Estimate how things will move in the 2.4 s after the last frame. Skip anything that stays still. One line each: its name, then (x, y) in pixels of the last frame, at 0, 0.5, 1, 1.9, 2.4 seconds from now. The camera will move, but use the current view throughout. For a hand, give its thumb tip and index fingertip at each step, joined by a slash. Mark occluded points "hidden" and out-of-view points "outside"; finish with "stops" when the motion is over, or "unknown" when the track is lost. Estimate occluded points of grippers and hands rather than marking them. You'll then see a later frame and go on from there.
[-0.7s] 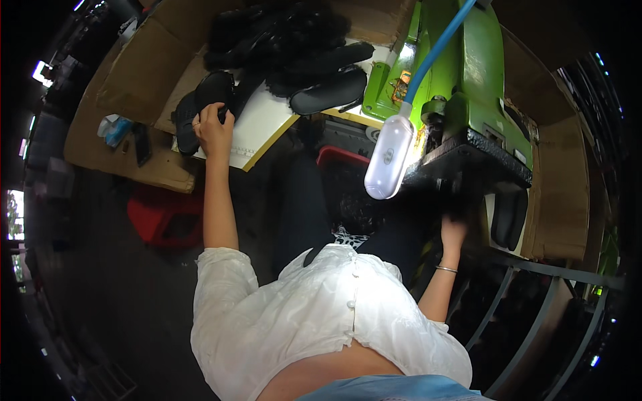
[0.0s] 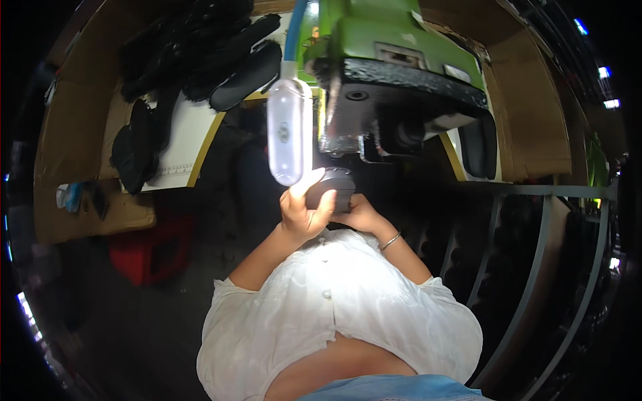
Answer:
black shoe insole: (332, 188) (342, 192) (339, 173) (352, 175) (313, 172)
left hand: (332, 190)/(319, 168) (348, 182)/(345, 174) (305, 175)/(296, 162) (344, 175)/(331, 162) (279, 182)/(269, 164)
right hand: (328, 220)/(324, 208) (347, 225)/(347, 212) (379, 170)/(388, 138) (382, 195)/(380, 182) (334, 177)/(344, 135)

